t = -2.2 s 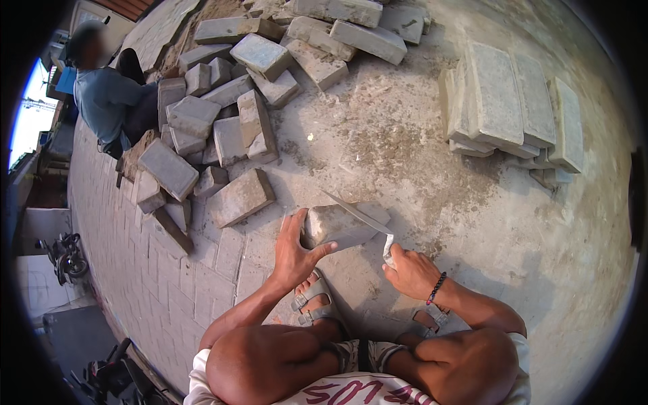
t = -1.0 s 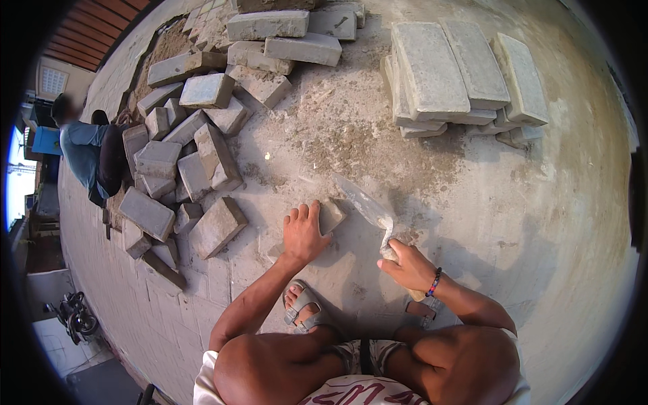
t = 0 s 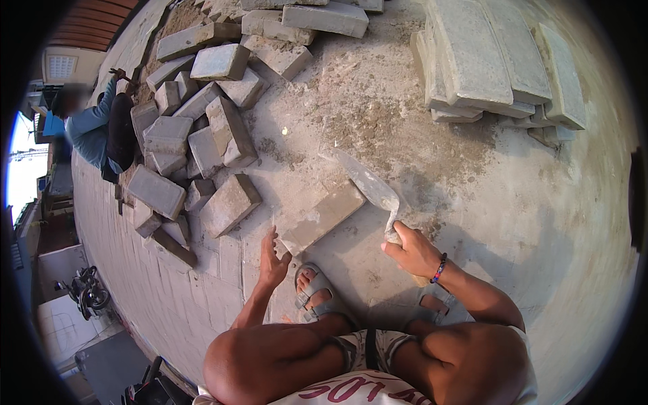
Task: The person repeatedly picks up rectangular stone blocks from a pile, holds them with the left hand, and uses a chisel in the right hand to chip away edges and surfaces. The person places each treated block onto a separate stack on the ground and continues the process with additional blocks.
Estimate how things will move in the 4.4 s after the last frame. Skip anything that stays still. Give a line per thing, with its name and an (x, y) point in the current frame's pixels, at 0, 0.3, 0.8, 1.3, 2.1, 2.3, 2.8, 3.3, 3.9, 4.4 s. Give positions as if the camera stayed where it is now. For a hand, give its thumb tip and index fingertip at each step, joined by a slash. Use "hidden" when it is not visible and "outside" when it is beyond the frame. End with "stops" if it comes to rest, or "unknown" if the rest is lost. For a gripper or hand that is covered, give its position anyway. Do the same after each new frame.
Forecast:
metal pointed trowel: (375, 187) (380, 183) (352, 213) (401, 166) (327, 207) (322, 184) (333, 166) (374, 125) (379, 179) (491, 218)
grey rectangular paving block: (322, 218) (323, 217) (344, 193) (348, 186) (299, 181) (297, 186) (296, 195) (299, 179) (318, 215) (375, 215)
left hand: (290, 254)/(273, 227) (310, 252)/(291, 225) (327, 228)/(303, 194) (341, 216)/(311, 179) (278, 205)/(294, 205) (276, 206)/(294, 207) (271, 220)/(285, 220) (299, 208)/(277, 186) (289, 229)/(313, 221) (370, 237)/(347, 198)
right hand: (387, 244)/(397, 235) (389, 241)/(400, 234) (386, 258)/(396, 244) (407, 218)/(419, 209) (363, 250)/(367, 236) (367, 218)/(369, 210) (369, 217)/(375, 204) (390, 173)/(397, 165) (390, 233)/(397, 224) (459, 260)/(459, 251)

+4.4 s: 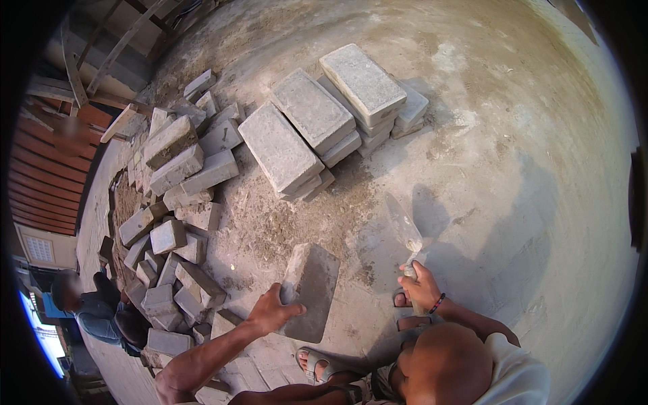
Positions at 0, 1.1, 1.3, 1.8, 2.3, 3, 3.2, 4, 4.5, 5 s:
metal pointed trowel: (407, 229) (503, 256) (496, 250) (496, 250) (483, 239) (474, 297) (478, 279) (482, 276) (475, 182) (397, 88)
grey rectangular paving block: (309, 292) (438, 97) (427, 94) (425, 86) (425, 86) (452, 81) (456, 86) (449, 72) (440, 95) (440, 95)
left hand: (301, 309)/(280, 292) (423, 72)/(435, 73) (409, 66)/(422, 68) (375, 68)/(379, 69) (467, 183)/(474, 179) (436, 111)/(465, 102) (436, 108)/(461, 102) (437, 80)/(439, 72) (436, 215)/(443, 200) (294, 255)/(299, 234)
right hand: (401, 279)/(401, 272) (467, 287)/(471, 282) (462, 283)/(464, 278) (461, 284)/(464, 279) (459, 276)/(467, 270) (445, 327)/(451, 325) (451, 314)/(460, 309) (454, 310)/(462, 306) (476, 222)/(482, 207) (435, 101)/(428, 91)

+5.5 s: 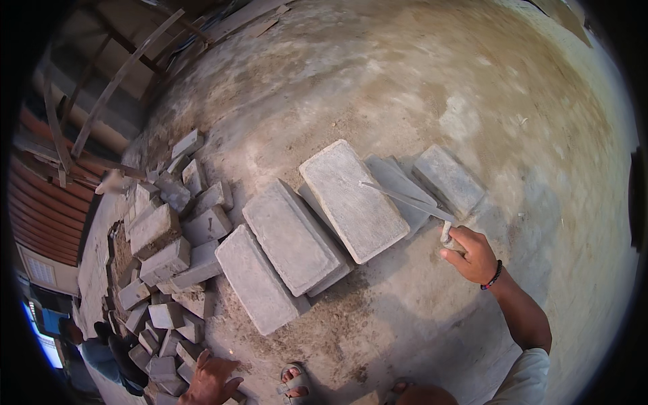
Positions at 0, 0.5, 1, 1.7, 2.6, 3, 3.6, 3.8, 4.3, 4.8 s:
metal pointed trowel: (420, 206) (435, 185) (425, 192) (381, 230) (262, 275) (251, 331) (271, 319) (246, 335) (245, 338) (255, 333)
dirt-caked grey paving block: (155, 230) (155, 230) (155, 230) (175, 219) (202, 275) (233, 336) (239, 339) (235, 342) (237, 342) (240, 346)
left hand: (241, 384)/(235, 365) (207, 380)/(199, 365) (258, 392)/(252, 378) (148, 219)/(153, 229) (192, 283)/(162, 252) (244, 349)/(213, 332) (253, 357)/(222, 349) (253, 359)/(220, 351) (256, 359)/(219, 352) (260, 365)/(225, 360)
right hand: (444, 253)/(443, 230) (444, 236)/(448, 220) (461, 242)/(457, 212) (426, 323)/(429, 285) (304, 365)/(311, 330) (275, 373)/(279, 353) (288, 349)/(293, 339) (267, 370)/(274, 357) (276, 369)/(282, 357) (283, 363)/(287, 353)

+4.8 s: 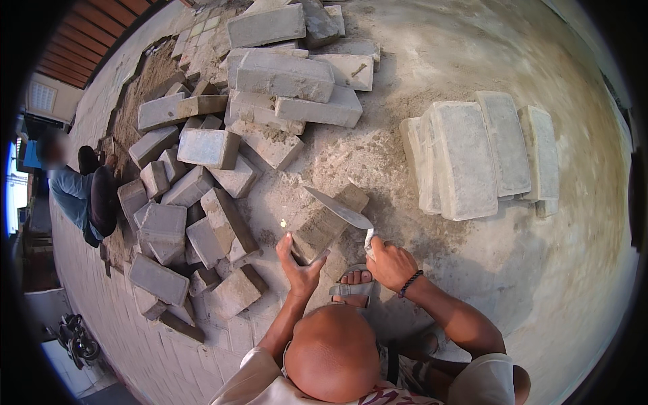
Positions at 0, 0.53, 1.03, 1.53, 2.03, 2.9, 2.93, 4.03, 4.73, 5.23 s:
metal pointed trowel: (347, 214) (343, 232) (385, 200) (379, 196) (381, 200) (357, 212) (358, 209) (325, 214) (339, 201) (334, 183)
dirt-caked grey paving block: (328, 223) (335, 215) (336, 215) (332, 220) (314, 232) (329, 220) (328, 218) (309, 230) (317, 227) (320, 226)
left hand: (325, 255)/(289, 236) (332, 247)/(297, 224) (333, 244)/(299, 220) (326, 250)/(290, 232) (303, 265)/(271, 248) (324, 240)/(304, 210) (324, 239)/(304, 209) (297, 257)/(270, 222) (297, 251)/(278, 220) (294, 250)/(275, 219)
right hand: (369, 261)/(377, 250) (374, 275)/(383, 264) (393, 248)/(402, 241) (385, 243)/(394, 235) (386, 248)/(396, 240) (370, 250)/(372, 244) (372, 248)/(374, 241) (347, 280)/(355, 268) (357, 256)/(362, 248) (348, 253)/(355, 245)

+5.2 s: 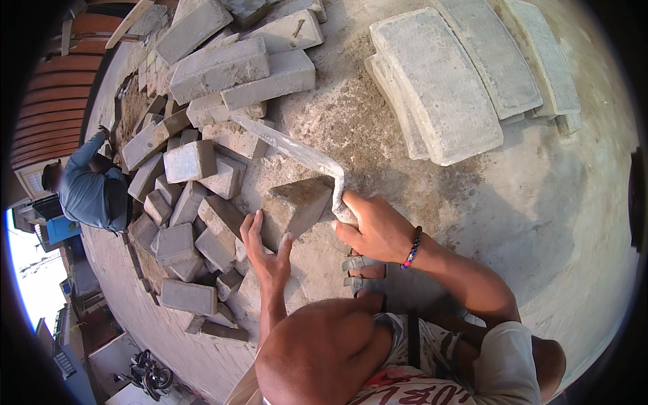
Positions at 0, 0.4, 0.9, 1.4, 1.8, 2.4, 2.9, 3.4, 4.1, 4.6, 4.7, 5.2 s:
metal pointed trowel: (307, 156) (299, 175) (328, 178) (310, 153) (303, 143) (319, 171) (307, 153) (311, 148) (296, 173) (329, 186) (319, 171) (307, 188)
dirt-caked grey paving block: (297, 210) (292, 211) (296, 208) (283, 205) (285, 206) (293, 208) (294, 213) (296, 209) (292, 222) stops
left hand: (290, 237)/(259, 212) (291, 236)/(259, 213) (294, 235)/(260, 212) (272, 220)/(240, 200) (275, 226)/(244, 205) (289, 237)/(256, 212) (291, 242)/(259, 218) (299, 235)/(260, 204) (297, 253)/(257, 228) (297, 252)/(257, 228) (297, 252)/(256, 229) (301, 238)/(261, 211)
right hand: (342, 228)/(350, 217) (338, 230)/(344, 220) (350, 222)/(356, 216) (339, 207)/(346, 202) (330, 209)/(336, 201) (344, 209)/(350, 201) (334, 214)/(338, 205) (339, 208)/(346, 193) (334, 223)/(344, 210) (349, 225)/(358, 216) (346, 226)/(354, 214) (347, 246)/(357, 232)

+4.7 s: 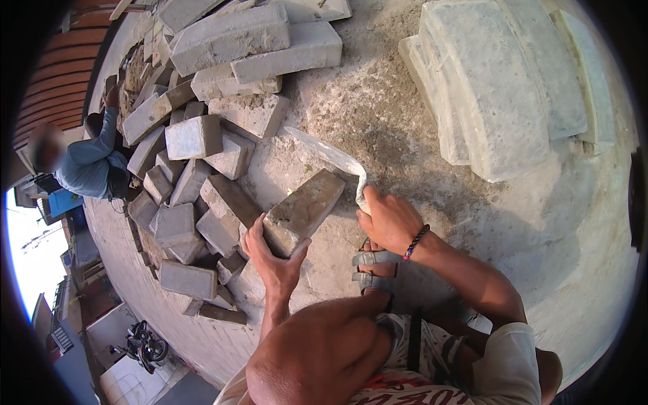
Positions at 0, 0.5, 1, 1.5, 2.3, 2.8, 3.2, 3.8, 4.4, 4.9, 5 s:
metal pointed trowel: (336, 157) (322, 176) (314, 191) (360, 188) (314, 240) (358, 167) (331, 238) (358, 119) (341, 189) (360, 181) (367, 181)
dirt-caked grey paving block: (303, 211) (302, 208) (304, 205) (309, 203) (305, 194) (325, 194) (317, 198) (313, 203) (301, 208) (305, 206) (306, 208)
left hand: (306, 244)/(262, 217) (312, 230)/(270, 199) (313, 231)/(268, 200) (295, 223)/(267, 199) (320, 229)/(282, 205) (334, 221)/(295, 197) (332, 230)/(289, 203) (326, 234)/(287, 204) (279, 224)/(280, 207) (263, 216)/(263, 199) (278, 209)/(259, 187)
right hand: (361, 220)/(371, 208) (362, 244)/(373, 228) (362, 247)/(371, 228) (378, 237)/(387, 223) (380, 253)/(381, 237) (412, 217)/(416, 194) (406, 244)/(395, 225) (415, 188)/(412, 166) (377, 246)/(380, 225) (383, 230)/(389, 222) (388, 223)/(394, 217)

